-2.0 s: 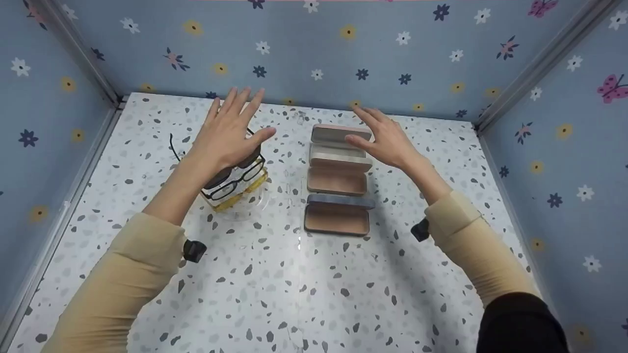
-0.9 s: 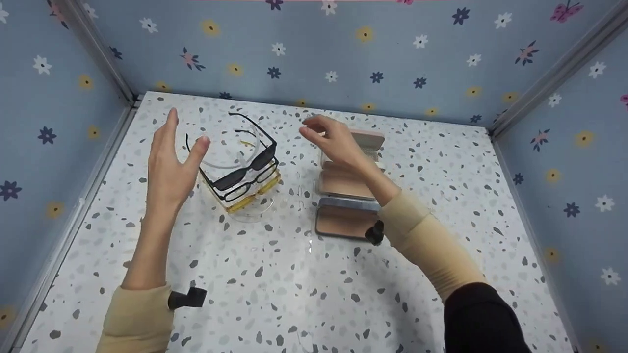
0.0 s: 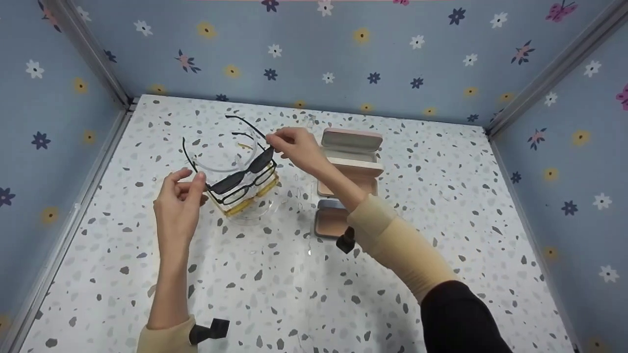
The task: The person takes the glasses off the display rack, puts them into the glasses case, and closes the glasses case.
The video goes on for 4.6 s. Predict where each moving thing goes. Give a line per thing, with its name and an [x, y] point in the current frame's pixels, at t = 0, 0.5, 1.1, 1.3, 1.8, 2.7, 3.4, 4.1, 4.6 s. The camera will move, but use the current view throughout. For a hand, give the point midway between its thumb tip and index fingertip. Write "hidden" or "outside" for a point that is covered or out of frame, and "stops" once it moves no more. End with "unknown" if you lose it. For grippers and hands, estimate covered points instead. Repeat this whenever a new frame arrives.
dark sunglasses: [244, 171] [245, 170] [252, 160] [264, 158] [301, 152] [346, 170] [351, 185] [353, 190] [355, 191]
left hand: [192, 167] [202, 173] [206, 154] [218, 149] [260, 137] [311, 153] [318, 169] [320, 172] [321, 174]
right hand: [261, 136] [259, 138] [271, 129] [286, 128] [329, 132] [369, 162] [376, 178] [378, 183] [378, 183]

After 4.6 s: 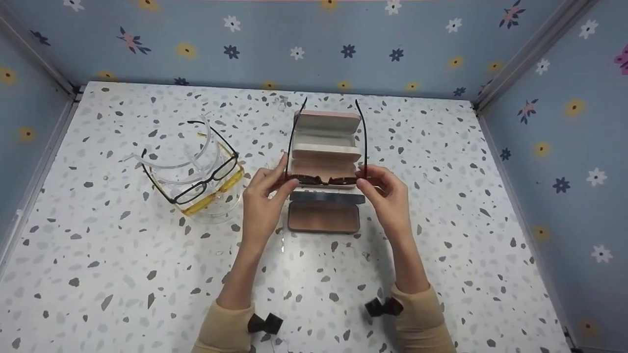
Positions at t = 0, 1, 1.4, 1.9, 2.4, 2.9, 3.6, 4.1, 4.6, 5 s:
left hand: [285, 163] [289, 168] [291, 170] [293, 172] [295, 172] [297, 174] stops

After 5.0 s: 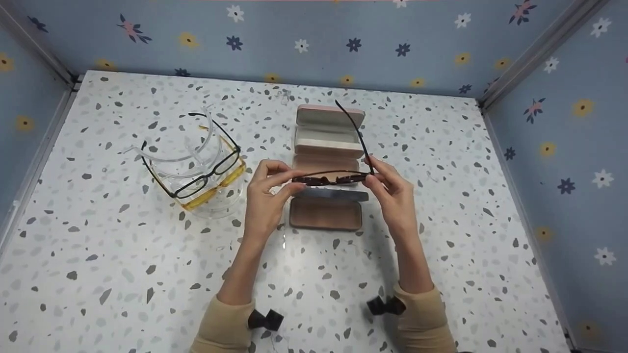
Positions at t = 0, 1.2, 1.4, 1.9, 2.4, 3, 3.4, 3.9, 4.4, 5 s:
dark sunglasses: [332, 180] [330, 182] [330, 182] [330, 182] [331, 183] [333, 188] [333, 197] [331, 212] [332, 218] [330, 213]
left hand: [299, 174] [297, 174] [297, 175] [297, 174] [297, 172] [298, 176] [297, 185] [295, 199] stops
right hand: [360, 162] [354, 166] [354, 168] [354, 170] [355, 170] [358, 175] [356, 185] [354, 199] stops

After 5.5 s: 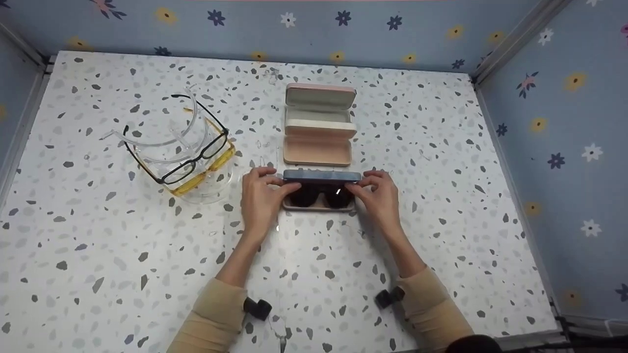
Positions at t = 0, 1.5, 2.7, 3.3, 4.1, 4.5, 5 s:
left hand: [287, 182] [284, 180] [281, 183] [279, 168] [285, 170] [281, 170] [284, 176]
right hand: [344, 183] [345, 182] [350, 181] [360, 165] [345, 172] [344, 174] [343, 180]

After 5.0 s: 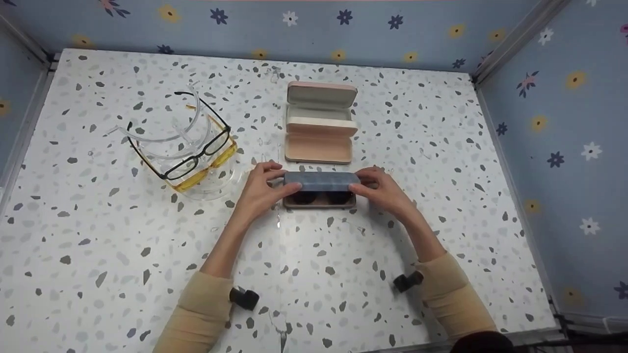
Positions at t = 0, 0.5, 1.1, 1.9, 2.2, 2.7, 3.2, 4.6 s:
left hand: [285, 173] [286, 180] [286, 188] [264, 176] [235, 174] [178, 174] [141, 167] [157, 164]
right hand: [343, 177] [344, 180] [341, 188] [336, 161] [324, 150] [290, 136] [252, 120] [219, 123]

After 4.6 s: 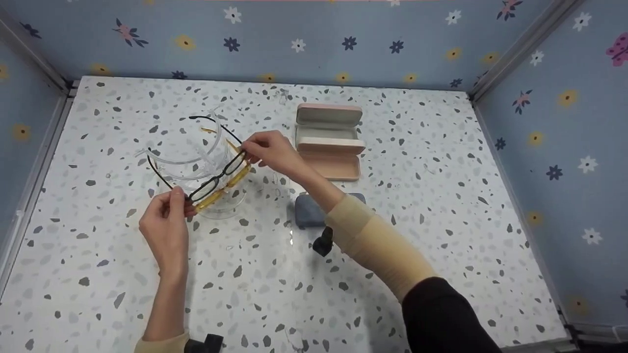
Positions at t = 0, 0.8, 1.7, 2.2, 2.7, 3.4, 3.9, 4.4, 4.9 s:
thin black-framed eyeglasses: [221, 176] [249, 177] [293, 174] [312, 169] [318, 167] [329, 175] [331, 180] [337, 181] [336, 180]
left hand: [177, 186] [216, 199] [268, 199] [281, 187] [280, 169] [284, 163] [290, 165] [295, 169] [295, 166]
right hand: [235, 145] [254, 139] [289, 135] [314, 130] [336, 137] [353, 155] [357, 165] [362, 168] [362, 168]

